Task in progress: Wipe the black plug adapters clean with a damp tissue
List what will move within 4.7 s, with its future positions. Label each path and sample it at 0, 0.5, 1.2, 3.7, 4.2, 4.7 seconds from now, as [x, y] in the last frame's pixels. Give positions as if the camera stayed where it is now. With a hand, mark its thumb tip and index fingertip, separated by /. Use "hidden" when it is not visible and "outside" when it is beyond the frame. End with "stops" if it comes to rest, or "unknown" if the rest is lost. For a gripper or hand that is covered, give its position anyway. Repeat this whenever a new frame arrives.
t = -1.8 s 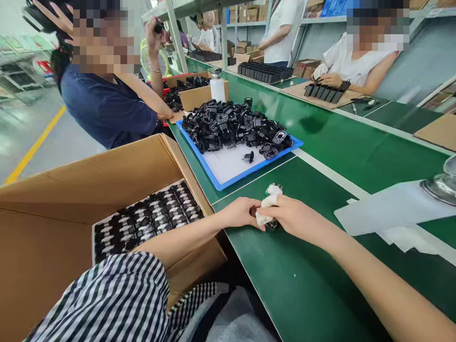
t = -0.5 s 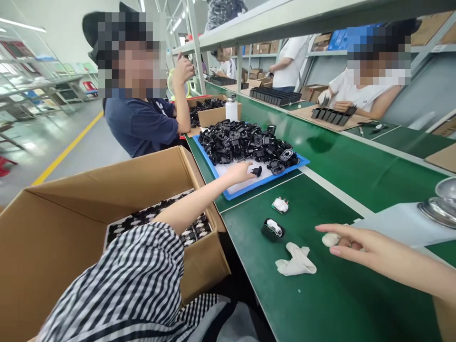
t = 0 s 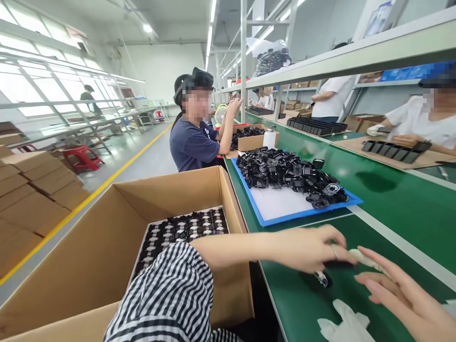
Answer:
black adapter body: [323, 278] [316, 274] [316, 269] [377, 291] [379, 294] [373, 292]
black pronged plug cap: [338, 264] [351, 277] [333, 277] [379, 285] [382, 289] [377, 287]
black adapter body: hidden hidden hidden [429, 227] [400, 247] [355, 280]
left hand: [325, 260]/[355, 259] [317, 296]/[321, 266] [327, 291]/[327, 266] [384, 308]/[389, 291] [391, 314]/[386, 296] [297, 244]/[302, 231]
right hand: [363, 276]/[352, 248] [341, 275]/[332, 262] [330, 279]/[323, 266] [432, 230]/[442, 217] unknown

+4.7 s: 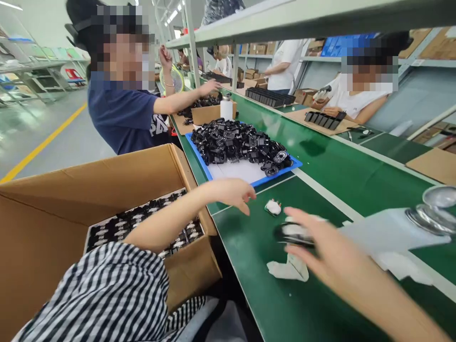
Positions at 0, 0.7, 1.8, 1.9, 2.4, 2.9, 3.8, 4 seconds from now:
white tissue: [289, 269] [298, 276] [291, 266] [302, 280] [308, 289] stops
black adapter body: [294, 234] [260, 246] [262, 245] [261, 246] [261, 246] [261, 246] [259, 244] [257, 242]
black pronged plug cap: hidden hidden hidden hidden hidden [290, 209] [270, 240] [266, 242]
left hand: [250, 215]/[255, 201] [249, 231]/[253, 211] [260, 264]/[260, 242] [250, 249]/[256, 223] [225, 159]/[228, 154] [280, 221]/[281, 222] [254, 255]/[262, 226] [260, 252]/[264, 237]
right hand: [292, 246]/[286, 219] [298, 272]/[293, 277] [292, 255]/[281, 264] [312, 267]/[298, 264] [309, 260]/[300, 244] [296, 224]/[300, 197] [270, 245]/[270, 238] [263, 248]/[265, 242]

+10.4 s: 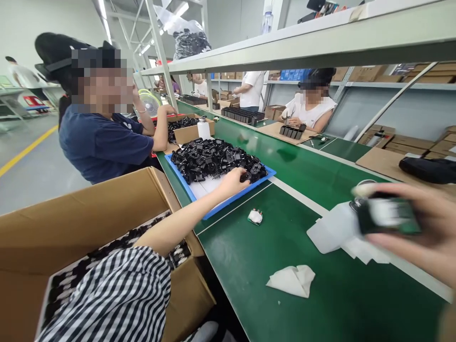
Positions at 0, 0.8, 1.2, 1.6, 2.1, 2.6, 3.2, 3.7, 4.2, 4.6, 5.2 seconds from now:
white tissue: [292, 280] [281, 268] [257, 224] [283, 231] [275, 266] stops
black adapter body: hidden [249, 238] [245, 235] [249, 236] [242, 233] [247, 241] [248, 237] [248, 237] [248, 240] stops
black pronged plug cap: [246, 177] hidden hidden hidden [248, 241] [248, 241] [247, 261] [253, 229] [250, 234] [253, 229] [252, 233]
left hand: [247, 181]/[245, 172] [241, 240]/[234, 233] [251, 242]/[246, 231] [249, 242]/[247, 232] [247, 210]/[257, 203] [240, 275]/[236, 243] [251, 273]/[247, 254] [241, 249]/[244, 220] [248, 243]/[247, 229] [245, 245]/[246, 231] [242, 239]/[240, 236]

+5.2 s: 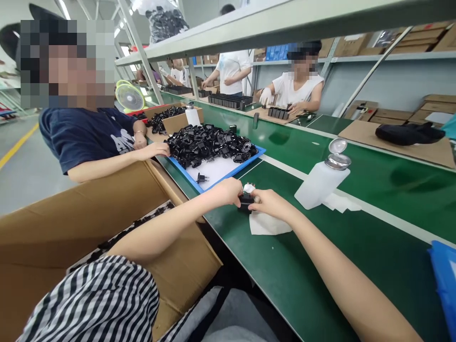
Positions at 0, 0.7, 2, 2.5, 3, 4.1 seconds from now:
black adapter body: [232, 129] [232, 129] [232, 129] [232, 129] [232, 129] [302, 149]
left hand: [239, 206]/[237, 204] [247, 213]/[248, 197] outside [305, 250]/[320, 249] [243, 183]/[245, 173] [307, 160]/[297, 150]
right hand: [250, 207]/[250, 204] [264, 207]/[259, 195] [270, 203]/[268, 205] [268, 200]/[266, 201] [266, 203]/[265, 202] [345, 180]/[339, 181]

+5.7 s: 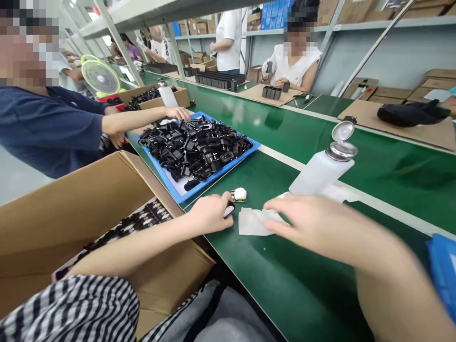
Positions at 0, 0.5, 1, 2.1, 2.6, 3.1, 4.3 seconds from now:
white tissue: [258, 221] [252, 194] [230, 197] hidden [262, 218] stops
black adapter body: [228, 210] [228, 214] [227, 214] [230, 213] [235, 218] stops
black pronged plug cap: hidden hidden hidden hidden hidden [223, 182] [238, 213]
left hand: [229, 214]/[230, 200] [233, 232]/[235, 203] [234, 228]/[233, 211] [236, 229]/[234, 204] [207, 199]/[212, 189] [219, 188]/[220, 184] [235, 226]/[227, 217]
right hand: [261, 228]/[264, 218] [253, 195]/[259, 201] [229, 199]/[225, 198] unknown

